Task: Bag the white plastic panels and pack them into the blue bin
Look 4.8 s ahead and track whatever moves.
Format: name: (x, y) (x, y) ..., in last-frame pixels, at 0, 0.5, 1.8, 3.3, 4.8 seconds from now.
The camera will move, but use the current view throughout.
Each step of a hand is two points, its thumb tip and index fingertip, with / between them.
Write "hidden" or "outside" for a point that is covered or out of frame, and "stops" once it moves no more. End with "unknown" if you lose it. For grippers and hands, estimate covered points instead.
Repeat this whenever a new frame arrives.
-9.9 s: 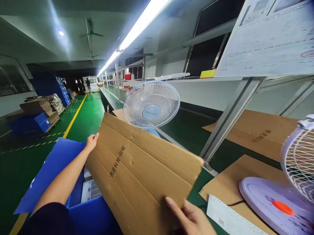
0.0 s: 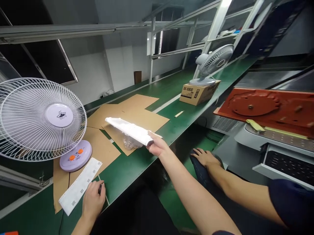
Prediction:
white plastic panel: (132, 131) (136, 141) (135, 146) (170, 140) hidden
clear plastic bag: (132, 142) (129, 156) (99, 208) (114, 152) (100, 143)
left hand: (103, 184)/(104, 182) (122, 163)/(126, 157) (66, 231)/(83, 210) (110, 164)/(110, 158) (102, 158)/(102, 159)
right hand: (146, 131)/(146, 129) (153, 145)/(150, 142) (147, 152)/(145, 145) (185, 171)/(185, 154) unknown

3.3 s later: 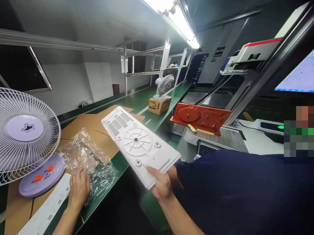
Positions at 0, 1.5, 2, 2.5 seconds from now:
white plastic panel: (136, 144) hidden hidden (130, 188)
clear plastic bag: (91, 163) (76, 156) (83, 161) (76, 160)
left hand: (86, 177)/(87, 170) (78, 172)/(78, 174) (69, 173)/(70, 172) (76, 182)/(78, 181)

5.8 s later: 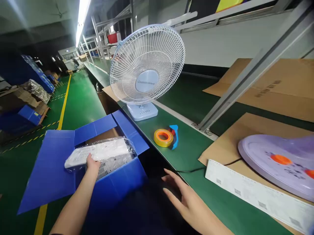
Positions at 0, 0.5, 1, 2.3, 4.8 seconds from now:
white plastic panel: hidden (99, 143) (101, 143) (133, 172) (97, 157)
clear plastic bag: hidden (100, 143) (101, 143) (134, 174) (92, 158)

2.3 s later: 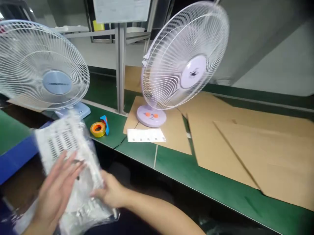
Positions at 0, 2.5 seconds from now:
white plastic panel: (75, 175) (22, 195)
clear plastic bag: (76, 176) (12, 203)
right hand: (87, 197)/(91, 179) (51, 192)/(41, 186)

